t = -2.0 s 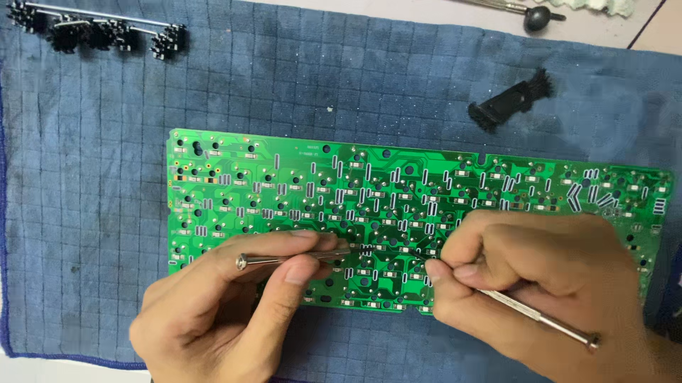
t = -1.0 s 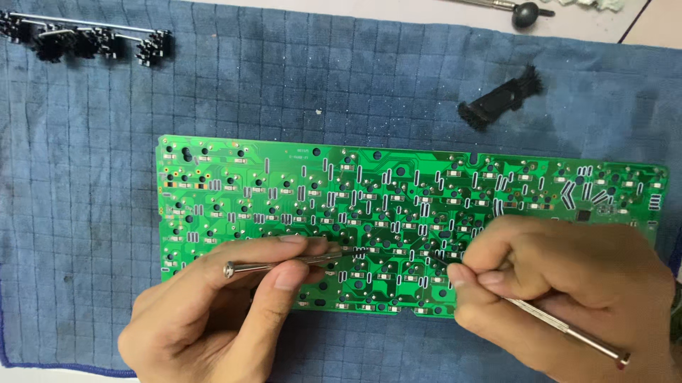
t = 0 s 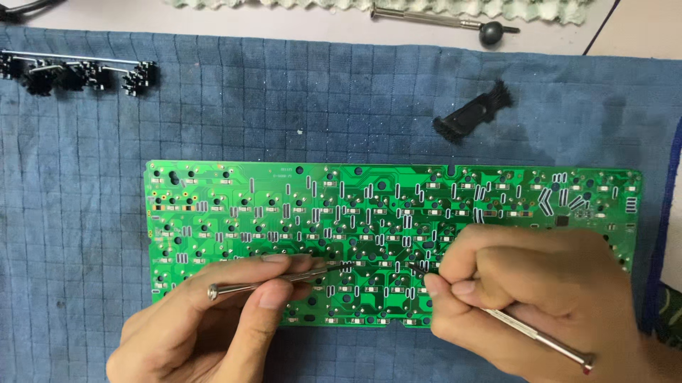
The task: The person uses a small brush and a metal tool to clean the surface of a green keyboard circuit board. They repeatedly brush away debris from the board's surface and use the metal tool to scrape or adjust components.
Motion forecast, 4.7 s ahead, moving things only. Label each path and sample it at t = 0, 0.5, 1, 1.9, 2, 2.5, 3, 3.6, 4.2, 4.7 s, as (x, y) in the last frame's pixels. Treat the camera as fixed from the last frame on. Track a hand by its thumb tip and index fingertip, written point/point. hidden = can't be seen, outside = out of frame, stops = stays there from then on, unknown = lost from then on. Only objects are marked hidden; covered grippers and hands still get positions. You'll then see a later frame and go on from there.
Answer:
silver precision screwdriver: (280, 280) (276, 280) (276, 279) (278, 280) (279, 280) (276, 282) (271, 285) (266, 290) (259, 293) (264, 287)
silver precision screwdriver with black tip: (499, 315) (496, 308) (493, 304) (487, 313) (476, 313) (457, 304) (460, 314) (468, 312) (430, 317) (429, 317)
left hand: (281, 271)/(285, 268) (279, 271)/(282, 267) (281, 277)/(281, 270) (284, 280)/(282, 267) (282, 280)/(285, 271) (281, 287)/(283, 271) (281, 290)/(284, 271) (275, 292)/(281, 276) (269, 298)/(277, 285) (280, 295)/(280, 276)
right hand: (425, 283)/(519, 301) (424, 271)/(513, 303) (426, 278)/(517, 301) (415, 282)/(503, 305) (408, 279)/(491, 305) (395, 277)/(475, 304) (400, 288)/(467, 304) (397, 296)/(464, 320) (374, 286)/(438, 316) (371, 287)/(450, 316)

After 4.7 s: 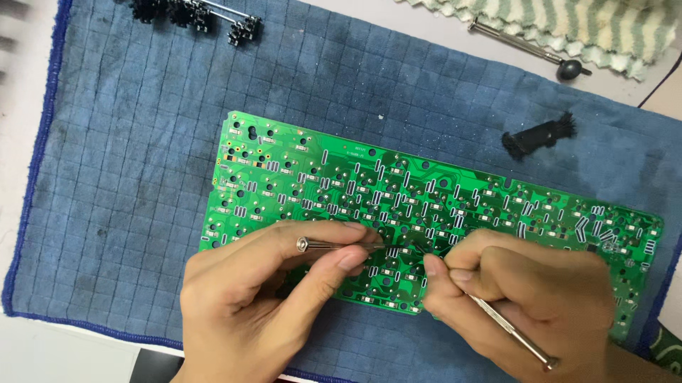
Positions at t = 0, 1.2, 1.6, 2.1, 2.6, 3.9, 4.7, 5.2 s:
silver precision screwdriver: (345, 246) (349, 238) (361, 228) (358, 228) (357, 226) (340, 214) stops
left hand: (360, 255)/(362, 238) (360, 243)/(357, 227) (372, 234)/(373, 225) (371, 233)/(372, 238) (370, 233)/(368, 244) (349, 224)/(358, 226) (346, 219)/(354, 224) (349, 221)/(354, 238)
right hand: (423, 271)/(508, 304) (436, 261)/(493, 285) (430, 268)/(494, 293) (433, 265)/(489, 291) (427, 267)/(491, 292) (420, 259)/(459, 290) (427, 257)/(467, 282) (419, 265)/(484, 289)

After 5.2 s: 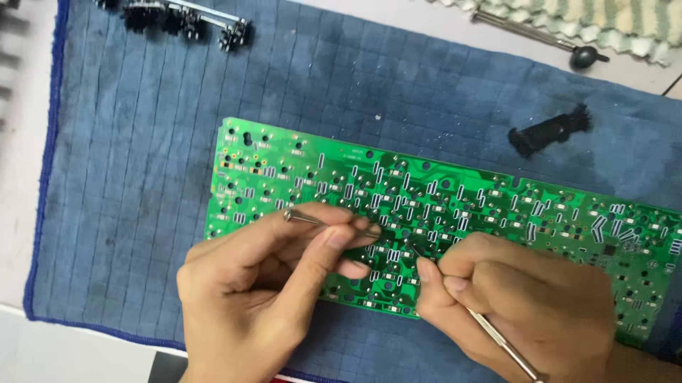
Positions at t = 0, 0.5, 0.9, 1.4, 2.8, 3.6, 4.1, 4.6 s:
silver precision screwdriver: (336, 226) (343, 226) (340, 225) (334, 225) (338, 226) (337, 227) (335, 230) (353, 249)
silver precision screwdriver with black tip: (476, 316) (471, 310) (475, 307) (473, 309) (480, 307) (476, 306) (504, 314) (491, 318)
left hand: (344, 231)/(350, 248) (349, 231)/(353, 247) (348, 229)/(354, 245) (341, 234)/(347, 246) (348, 234)/(350, 245) (347, 235)/(350, 246) (343, 236)/(350, 246) (366, 262)/(369, 248)
right hand: (423, 271)/(489, 298) (422, 265)/(490, 301) (425, 262)/(485, 287) (421, 261)/(471, 290) (418, 266)/(479, 286) (421, 257)/(483, 298) (448, 271)/(494, 305) (426, 279)/(506, 309)

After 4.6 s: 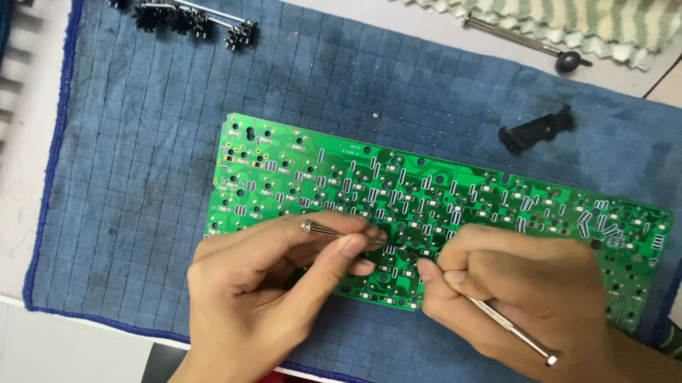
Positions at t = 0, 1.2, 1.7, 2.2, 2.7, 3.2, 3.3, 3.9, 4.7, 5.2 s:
silver precision screwdriver: (348, 235) (344, 230) (334, 230) (314, 210) (316, 207) (202, 185) (193, 186) (289, 223) (309, 232) (306, 236)
silver precision screwdriver with black tip: (480, 304) (485, 301) (482, 293) (474, 281) (477, 286) (517, 273) (594, 279) (592, 298) (529, 295) (538, 198)
small black brush: (537, 131) (537, 131) (537, 131) (537, 131) (537, 131) (537, 131) (537, 131) (537, 131) (446, 240) (481, 186)
left hand: (361, 247)/(364, 235) (355, 241)/(356, 255) (342, 238)/(350, 232) (317, 220)/(328, 205) (315, 216)/(325, 198) (220, 185)/(226, 174) (202, 188)/(205, 192) (293, 228)/(309, 212) (314, 236)/(325, 226) (311, 245)/(321, 226)
right hand: (419, 269)/(493, 294) (421, 271)/(487, 287) (413, 264)/(496, 278) (410, 262)/(491, 274) (413, 264)/(493, 270) (440, 249)/(519, 281) (505, 243)/(585, 287) (536, 276)/(557, 274) (528, 267)/(532, 328) (473, 195)/(508, 229)

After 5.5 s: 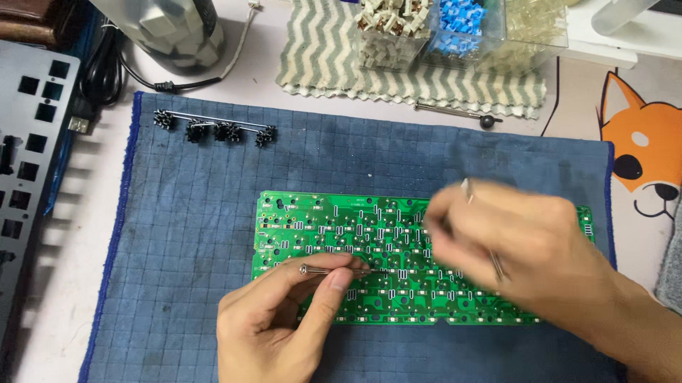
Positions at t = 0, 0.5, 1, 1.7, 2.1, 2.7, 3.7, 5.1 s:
silver precision screwdriver with black tip: (483, 229) (483, 172) (536, 215) (454, 308) (448, 307) stops
small black brush: (443, 227) (436, 186) stops
right hand: (431, 225)/(456, 238) (427, 188)/(457, 202) (654, 197)/(520, 200) (405, 282)/(444, 300) (398, 283)/(448, 304) (399, 279)/(455, 297) (397, 275)/(448, 294) (403, 276)/(457, 299)

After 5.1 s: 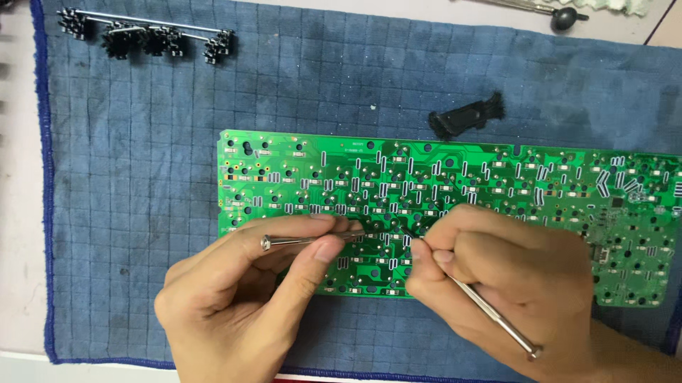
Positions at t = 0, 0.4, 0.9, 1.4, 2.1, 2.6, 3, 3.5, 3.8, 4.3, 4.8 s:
silver precision screwdriver: (317, 238) (318, 239) (316, 236) (327, 228) (326, 214) (325, 211) (328, 224) (323, 232) (321, 228) (322, 220) (321, 218)
silver precision screwdriver with black tip: (469, 292) (472, 292) (533, 311) (470, 292) (459, 279) (455, 276) (471, 289) (480, 299) (468, 294) (463, 282) (455, 279)
left hand: (336, 242)/(330, 225) (336, 243)/(330, 226) (337, 230)/(329, 219) (341, 243)/(341, 220) (341, 229)/(344, 217) (337, 226)/(339, 211) (345, 238)/(354, 233) (342, 245)/(349, 239) (338, 243)/(342, 227) (336, 228)/(338, 230) (336, 222)/(335, 224)
right hand: (411, 245)/(484, 285) (412, 244)/(485, 285) (454, 264)/(527, 294) (411, 244)/(469, 291) (414, 247)/(483, 280) (413, 255)/(485, 283) (415, 255)/(491, 296) (415, 254)/(505, 306) (406, 248)/(483, 298) (405, 235)/(472, 281) (404, 231)/(464, 274)

